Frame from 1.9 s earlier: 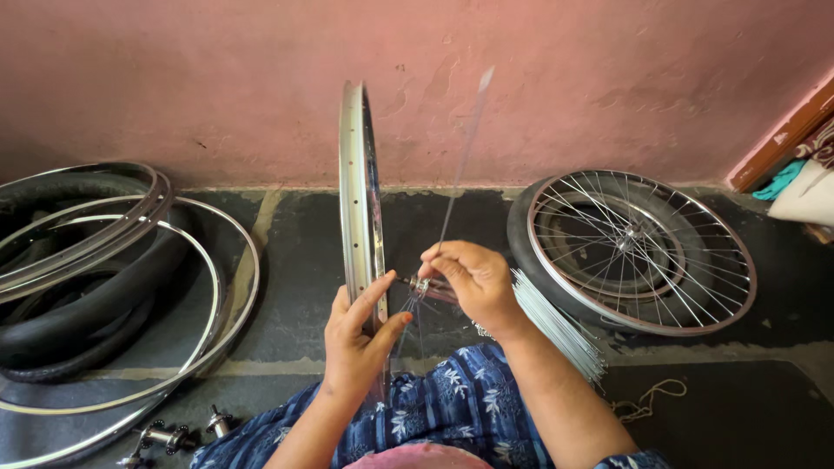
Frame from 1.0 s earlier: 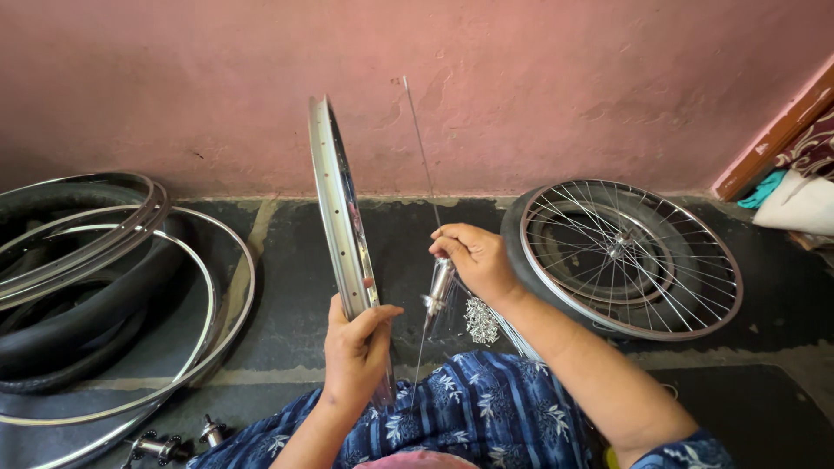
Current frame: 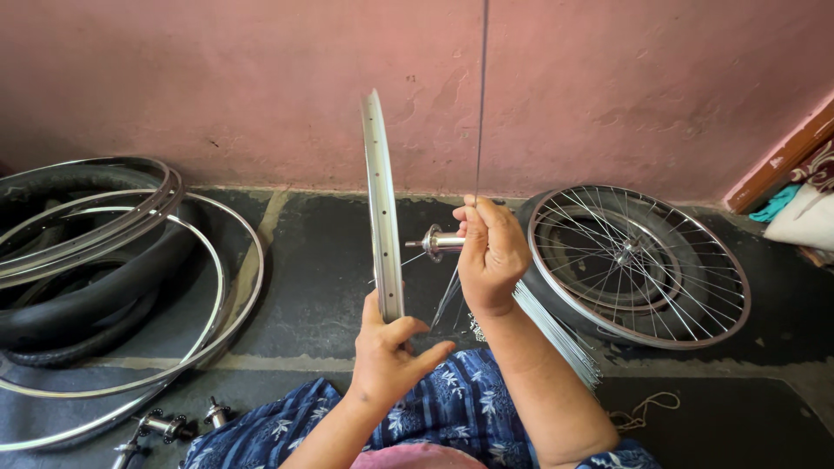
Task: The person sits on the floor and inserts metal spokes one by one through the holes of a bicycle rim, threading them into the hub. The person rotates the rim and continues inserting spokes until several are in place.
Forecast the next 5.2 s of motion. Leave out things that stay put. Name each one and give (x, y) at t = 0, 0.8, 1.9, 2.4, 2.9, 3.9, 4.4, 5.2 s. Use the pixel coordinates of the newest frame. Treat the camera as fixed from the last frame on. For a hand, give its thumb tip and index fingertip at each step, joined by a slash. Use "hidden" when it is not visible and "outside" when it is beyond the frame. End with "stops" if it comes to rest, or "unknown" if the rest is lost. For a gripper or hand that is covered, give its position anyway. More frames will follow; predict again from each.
silver bicycle rim: (383, 221) (363, 222) (421, 224) (374, 216) (373, 220) (352, 239) (399, 259) (370, 231)
metal wheel hub with spokes: (447, 242) (486, 240) (515, 230) (526, 238) (509, 243) (445, 307) (430, 327) (439, 349)
thin metal spoke: (481, 111) (577, 102) (571, 87) (591, 89) (587, 85) (473, 213) (457, 232) (462, 259)
left hand: (445, 348)/(422, 333) (416, 339)/(411, 331) (406, 338)/(422, 320) (385, 323)/(402, 306) (392, 326)/(394, 291) (371, 279)/(330, 208) (410, 358)/(390, 309) (400, 229)/(376, 190)
right hand: (471, 206)/(469, 196) (524, 198)/(518, 195) (550, 157)/(543, 156) (561, 154)/(558, 154) (548, 162)/(542, 159) (460, 266)/(452, 256) (445, 283)/(439, 270) (449, 308)/(446, 292)

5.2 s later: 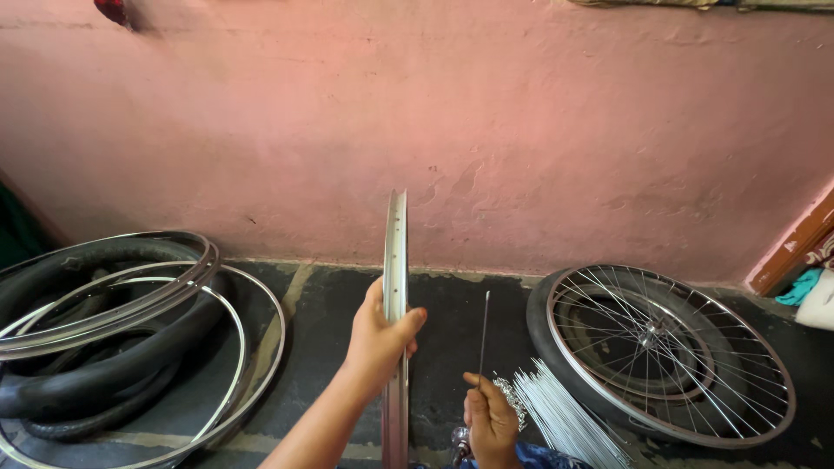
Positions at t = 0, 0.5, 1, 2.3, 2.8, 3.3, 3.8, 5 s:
silver bicycle rim: (396, 313) (392, 332) (400, 321) (420, 338) (419, 337) (421, 339) (412, 330) (342, 355)
metal wheel hub with spokes: (461, 440) (452, 413) (458, 398) (439, 411) (438, 410) hidden hidden (373, 460)
thin metal spoke: (483, 341) (466, 330) (464, 329) hidden (438, 319) (423, 305) (408, 289) (315, 385)
left hand: (425, 312)/(403, 273) (407, 449)/(383, 404) (422, 404)/(391, 342) (430, 458)/(403, 412) (425, 458)/(401, 411) (428, 463)/(406, 417) (415, 434)/(389, 372) (349, 436)/(346, 429)
right hand: (471, 393)/(468, 376) (458, 374)/(454, 357) (465, 379)/(458, 364) (439, 345)/(436, 334) (437, 348)/(433, 336) (438, 340)/(432, 328) (423, 366)/(418, 352) (503, 406)/(496, 403)

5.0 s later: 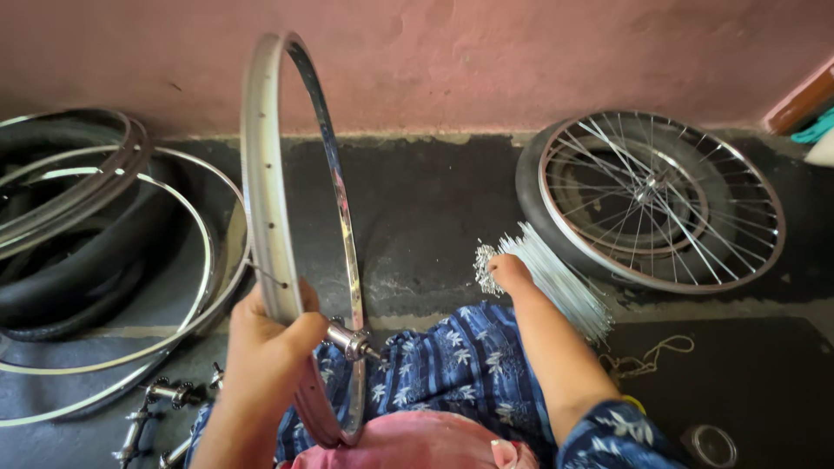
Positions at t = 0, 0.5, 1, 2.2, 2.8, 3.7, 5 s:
silver bicycle rim: (297, 241) (287, 230) (315, 222) (347, 235) (348, 232) (344, 241) (300, 223)
metal wheel hub with spokes: (347, 340) (342, 318) (369, 322) hidden (382, 328) stops
thin metal spoke: (271, 276) (293, 257) (314, 240) hidden hidden hidden hidden
small spoke nipple: hidden hidden (429, 228) (318, 228) (317, 236) (304, 242) (262, 216)
left hand: (319, 321)/(314, 315) (313, 313)/(309, 311) (352, 284)/(347, 278) (380, 277)/(371, 274) (383, 285)/(380, 276) (374, 294)/(369, 283) (339, 282)/(354, 271)
right hand: (487, 266)/(480, 264) (458, 278)/(460, 281) (421, 218)/(422, 220) (325, 229)/(319, 218) (317, 241)/(341, 222) (299, 248)/(342, 228) (392, 351)/(398, 345)

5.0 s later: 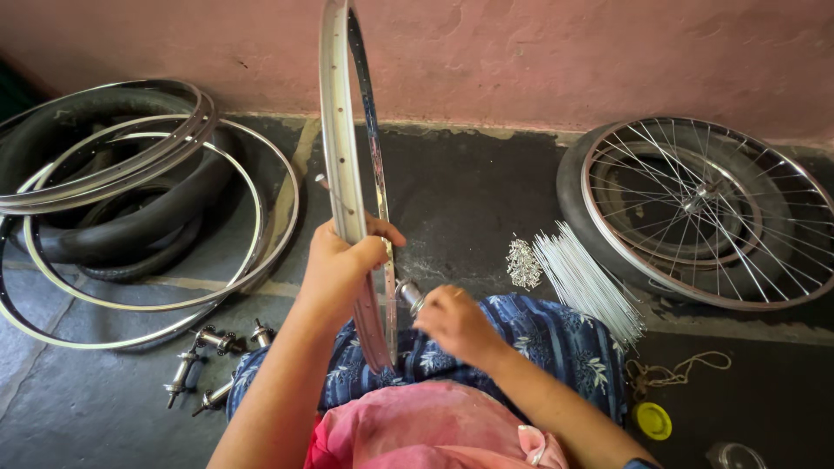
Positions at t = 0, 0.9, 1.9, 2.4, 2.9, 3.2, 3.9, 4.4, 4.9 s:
silver bicycle rim: (352, 189) (373, 182) (367, 149) (357, 188) (360, 206) (365, 196) (380, 191) (392, 194) (399, 193)
metal wheel hub with spokes: (413, 298) (406, 276) (421, 230) (395, 238) (401, 236) (399, 216) (411, 230) (424, 222) (435, 218)
thin metal spoke: hidden hidden (401, 198) hidden hidden hidden (400, 182) (414, 170) (424, 168)
small spoke nipple: (319, 179) (358, 208) hidden hidden hidden hidden hidden hidden hidden
left hand: (381, 248)/(395, 241) (396, 252)/(410, 223) (388, 246)/(359, 208) (371, 202)/(350, 143) (367, 168)/(342, 119) (398, 270)/(362, 207) (407, 292)/(392, 237) (413, 310)/(405, 256) (420, 312)/(408, 268)
right hand: (419, 327)/(425, 322) (418, 277)/(423, 274) (429, 227)/(429, 216) (419, 225)/(411, 219) (439, 243)/(431, 237) (452, 280)/(441, 262) (419, 273)/(411, 260) (438, 253)/(424, 241) (441, 240)/(427, 231)

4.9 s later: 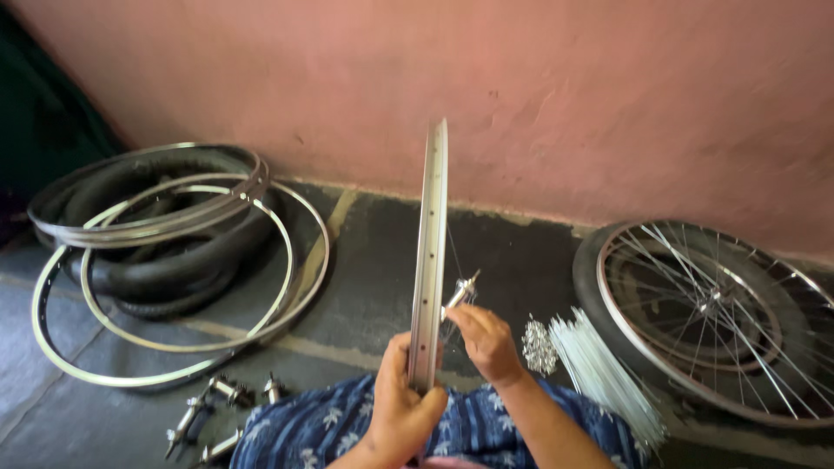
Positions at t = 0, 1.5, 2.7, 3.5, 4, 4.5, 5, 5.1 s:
silver bicycle rim: (429, 267) (424, 272) (383, 254) (423, 261) (418, 261) (423, 261) (414, 264) (413, 264)
metal wheel hub with spokes: (460, 294) (451, 319) (420, 300) (447, 304) (447, 306) (450, 303) (439, 303) (438, 303)
thin metal spoke: (453, 248) (446, 273) (402, 228) (443, 267) (439, 264) (442, 267) (432, 266) (431, 266)
left hand: (437, 388)/(430, 340) (432, 395)/(435, 346) (385, 401)/(388, 356) (434, 372)/(428, 324) (444, 365)/(432, 333) (448, 372)/(434, 337) (438, 367)/(427, 327) (441, 366)/(435, 336)
right hand: (461, 316)/(449, 306) (434, 348)/(430, 336) (526, 358)/(519, 355) (430, 350)/(421, 339) (418, 374)/(399, 342) (411, 374)/(424, 321) (406, 360)/(419, 314) (402, 354)/(427, 310)

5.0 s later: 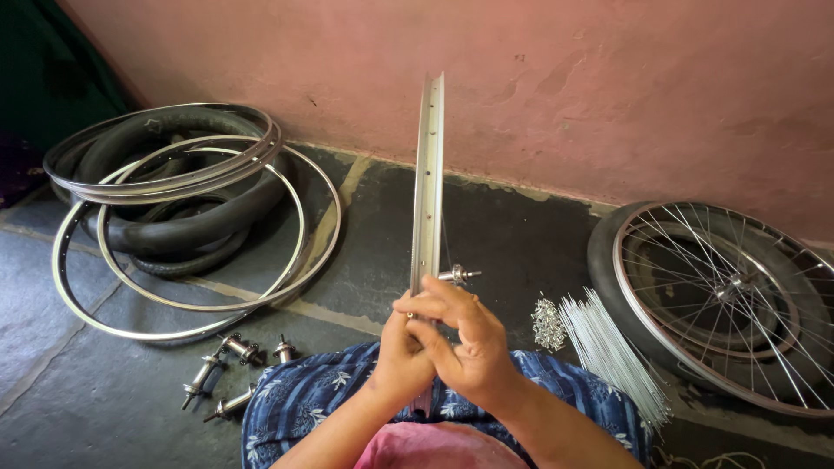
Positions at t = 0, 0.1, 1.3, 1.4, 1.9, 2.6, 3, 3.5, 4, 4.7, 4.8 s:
silver bicycle rim: (427, 234) (427, 234) (416, 237) (416, 235) (424, 227) (440, 206) (441, 246) (430, 246) (426, 249) (441, 249) (443, 250)
metal wheel hub with spokes: (451, 275) (450, 275) (441, 279) (440, 280) (447, 278) (456, 218) (461, 256) (452, 245) (448, 250) (445, 259) (447, 258)
small spoke nipple: (409, 315) (410, 318) (399, 336) (396, 336) hidden hidden hidden hidden hidden hidden hidden
left hand: (446, 337)/(438, 298) (450, 337)/(446, 307) (431, 360)/(430, 327) (429, 361)/(429, 330) (435, 337)/(438, 304) (441, 293)/(439, 272) (454, 298)/(446, 274) (440, 326)/(429, 312) (443, 321)/(430, 317) (441, 343)/(431, 314) (441, 351)/(445, 317)
right hand: (416, 329)/(432, 285) (412, 323)/(440, 281) (463, 297)/(468, 300) (445, 300)/(454, 306) (457, 293)/(464, 302) (459, 303)/(454, 311) (467, 316)/(463, 318) (450, 279)/(446, 285) (443, 281)/(436, 284) (440, 295)/(425, 294) (441, 299)/(426, 298)

